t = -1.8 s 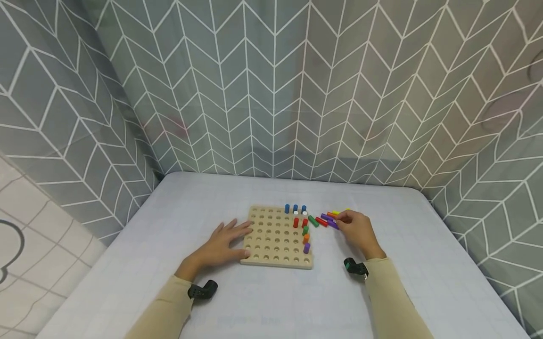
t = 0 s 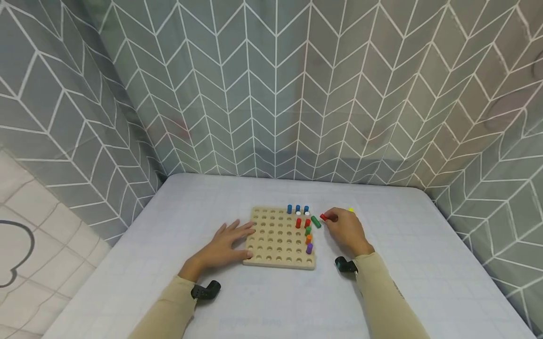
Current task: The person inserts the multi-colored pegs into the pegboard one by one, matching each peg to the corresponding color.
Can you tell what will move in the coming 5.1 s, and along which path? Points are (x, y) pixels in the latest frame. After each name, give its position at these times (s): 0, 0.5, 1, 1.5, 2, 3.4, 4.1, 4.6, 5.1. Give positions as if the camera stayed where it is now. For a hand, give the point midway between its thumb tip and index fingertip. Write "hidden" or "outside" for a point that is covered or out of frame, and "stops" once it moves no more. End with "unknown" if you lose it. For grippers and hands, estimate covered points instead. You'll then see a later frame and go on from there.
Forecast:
red peg: (325, 218) (314, 209) (305, 209) (299, 207) (294, 211) (291, 217) (289, 222) stops
right hand: (324, 221) (313, 206) (303, 209) (297, 206) (293, 210) (288, 215) (287, 221) (291, 218) (314, 211)

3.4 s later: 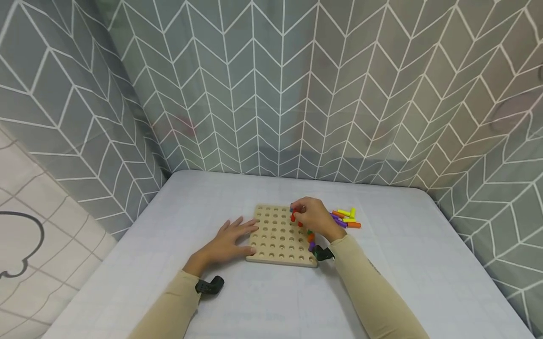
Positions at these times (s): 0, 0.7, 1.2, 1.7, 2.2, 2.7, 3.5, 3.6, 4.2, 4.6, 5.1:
right hand: (291, 213) (290, 219) (294, 216) (317, 210) (346, 220) (363, 220) (359, 226) stops

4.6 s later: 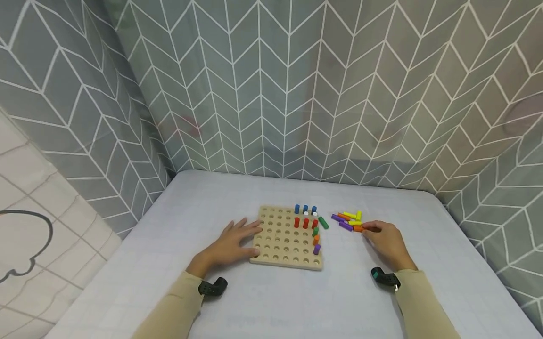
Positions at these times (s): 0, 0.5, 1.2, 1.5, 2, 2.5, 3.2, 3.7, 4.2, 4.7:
orange peg: (359, 229) (361, 230) (363, 225) (370, 220) (365, 219) (347, 220) (328, 224) (318, 225) (313, 230) (310, 234)
right hand: (363, 232) (364, 233) (364, 228) (371, 221) (366, 216) (347, 218) (328, 221) (318, 224) (311, 229) (308, 233)

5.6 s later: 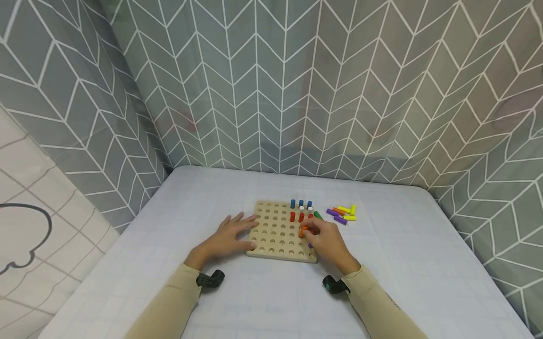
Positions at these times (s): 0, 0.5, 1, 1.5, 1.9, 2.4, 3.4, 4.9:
right hand: (301, 231) (300, 232) (300, 232) (299, 231) (315, 213) (340, 210) (330, 210) (317, 217)

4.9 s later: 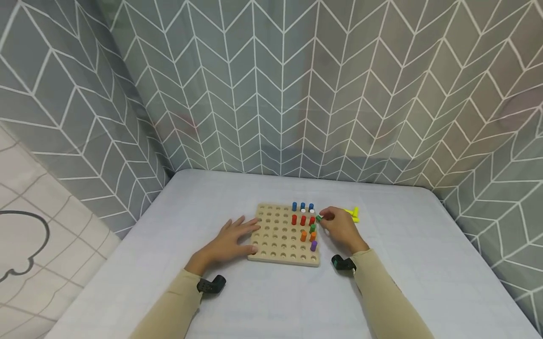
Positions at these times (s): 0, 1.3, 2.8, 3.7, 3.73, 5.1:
green peg: (319, 219) (322, 217) (308, 218) (302, 224) stops
right hand: (319, 220) (323, 214) (307, 216) (302, 225) stops

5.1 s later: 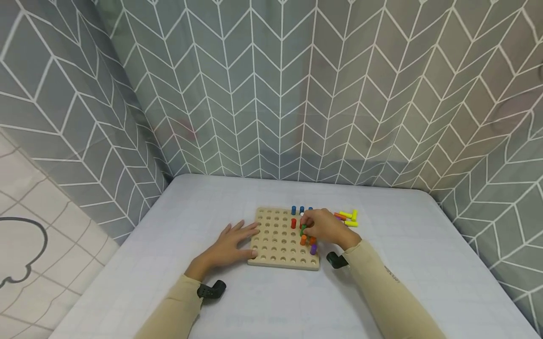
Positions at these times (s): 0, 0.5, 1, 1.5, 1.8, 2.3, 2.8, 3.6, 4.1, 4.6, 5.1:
right hand: (301, 232) (299, 227) (322, 216) (349, 215) (350, 220) (348, 225) (345, 227) (339, 230) (340, 226) (344, 218) (333, 222)

